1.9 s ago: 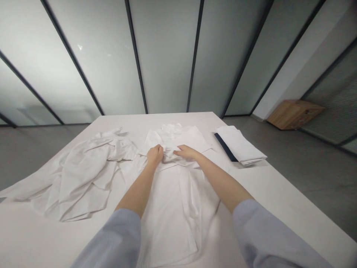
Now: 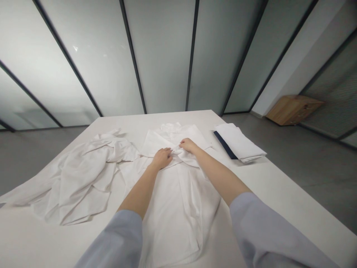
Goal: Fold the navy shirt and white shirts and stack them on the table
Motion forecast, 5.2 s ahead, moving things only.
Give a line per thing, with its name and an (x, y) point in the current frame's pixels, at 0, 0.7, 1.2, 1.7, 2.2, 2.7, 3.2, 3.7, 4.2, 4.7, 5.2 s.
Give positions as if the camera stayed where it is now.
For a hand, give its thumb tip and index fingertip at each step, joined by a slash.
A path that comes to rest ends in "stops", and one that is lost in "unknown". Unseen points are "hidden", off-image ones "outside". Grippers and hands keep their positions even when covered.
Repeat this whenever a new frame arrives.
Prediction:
white shirt: (174, 181) (175, 182) (178, 182) (180, 182) (184, 180) (181, 180) (182, 180) (182, 179) (181, 178) stops
left hand: (170, 157)/(173, 154) (159, 154)/(164, 147) (160, 154)/(162, 148) (159, 154)/(161, 148) (161, 154)/(163, 149) (148, 153)/(152, 149) (145, 156)/(151, 152) (161, 154)/(161, 151) (166, 154)/(160, 147) stops
right hand: (180, 148)/(179, 148) (190, 158)/(190, 155) (207, 156)/(206, 165) unknown

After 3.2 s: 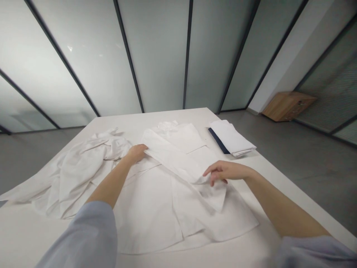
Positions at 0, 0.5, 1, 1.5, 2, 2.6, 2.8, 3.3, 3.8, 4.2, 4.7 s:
left hand: (142, 153)/(148, 149) (157, 151)/(158, 148) (163, 151)/(156, 144) (162, 150)/(155, 144) (160, 151)/(156, 145) (149, 167)/(149, 166) (144, 166)/(151, 162) (144, 168)/(154, 160) (160, 179)/(163, 178) (162, 167)/(154, 158) (173, 162)/(177, 156)
right hand: (211, 177)/(206, 176) (197, 172)/(202, 170) (202, 163)/(205, 163) (191, 152)/(190, 148) (195, 149)/(192, 146) (193, 149)/(190, 146) (188, 152)/(191, 153) (188, 149)/(189, 150) (188, 149)/(192, 155) (195, 162)/(192, 163) (199, 154)/(194, 152)

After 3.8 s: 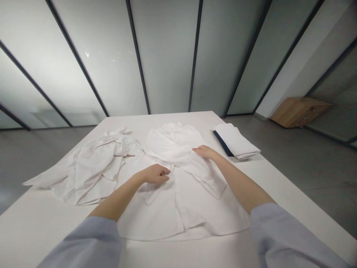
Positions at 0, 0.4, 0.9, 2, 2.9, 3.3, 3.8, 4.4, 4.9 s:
left hand: (165, 176)/(167, 176) (167, 165)/(159, 157) (178, 162)/(181, 156) (183, 164)/(187, 161) (164, 150)/(162, 145) (169, 153)/(162, 144) (167, 153)/(160, 145) stops
right hand: (192, 150)/(196, 156) (199, 162)/(195, 163) (203, 155)/(198, 152) (200, 143)/(198, 146) (208, 165)/(205, 160) (206, 161)/(203, 158) (189, 161)/(188, 153) (190, 160)/(192, 151) (190, 161)/(192, 152)

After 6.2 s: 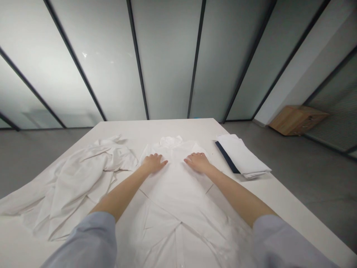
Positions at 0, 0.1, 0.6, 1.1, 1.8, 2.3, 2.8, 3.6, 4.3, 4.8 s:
left hand: (167, 160)/(161, 156) (165, 152)/(160, 151) (160, 143)/(159, 145) (160, 147)/(163, 142) (157, 147)/(160, 143) (149, 149)/(151, 147) unknown
right hand: (185, 159)/(188, 158) (186, 152)/(188, 152) (184, 144)/(186, 144) (183, 145)/(183, 144) (190, 143)/(187, 144) (196, 147)/(194, 143) (197, 145)/(196, 143) (179, 154)/(180, 147) (182, 156)/(183, 157) (179, 167)/(181, 159)

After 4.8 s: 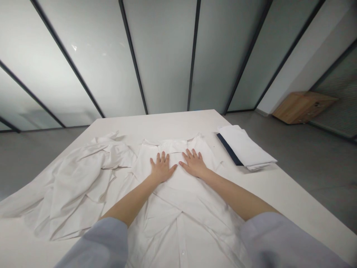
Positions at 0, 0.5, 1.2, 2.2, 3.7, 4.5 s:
white shirt: (181, 208) (175, 181) (175, 168) (175, 163) (175, 157) (174, 158)
left hand: (176, 165)/(168, 155) (173, 150)/(167, 142) (169, 162)/(163, 154) (161, 160)/(158, 155) (180, 196)/(174, 172) (178, 194)/(180, 194)
right hand: (179, 162)/(182, 153) (175, 158)/(179, 151) (177, 153)/(180, 145) (191, 163)/(194, 155) (191, 168)/(191, 164) (191, 168)/(191, 169)

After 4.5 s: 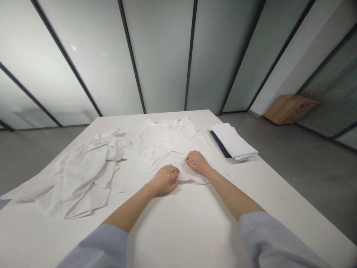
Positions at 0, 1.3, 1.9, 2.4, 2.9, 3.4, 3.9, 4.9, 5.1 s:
white shirt: (172, 152) (172, 151) (173, 151) (174, 157) (172, 151) (174, 165) (173, 154) stops
left hand: (175, 181)/(177, 182) (176, 178)/(174, 177) (132, 189)/(145, 179) (120, 184)/(125, 183) unknown
right hand: (186, 160)/(187, 162) (187, 180)/(182, 176) (220, 175)/(211, 173) (227, 171)/(222, 171) (203, 134)/(201, 135) (202, 151)/(200, 149) (209, 136)/(207, 135) (185, 156)/(187, 149) (186, 155)/(187, 149)

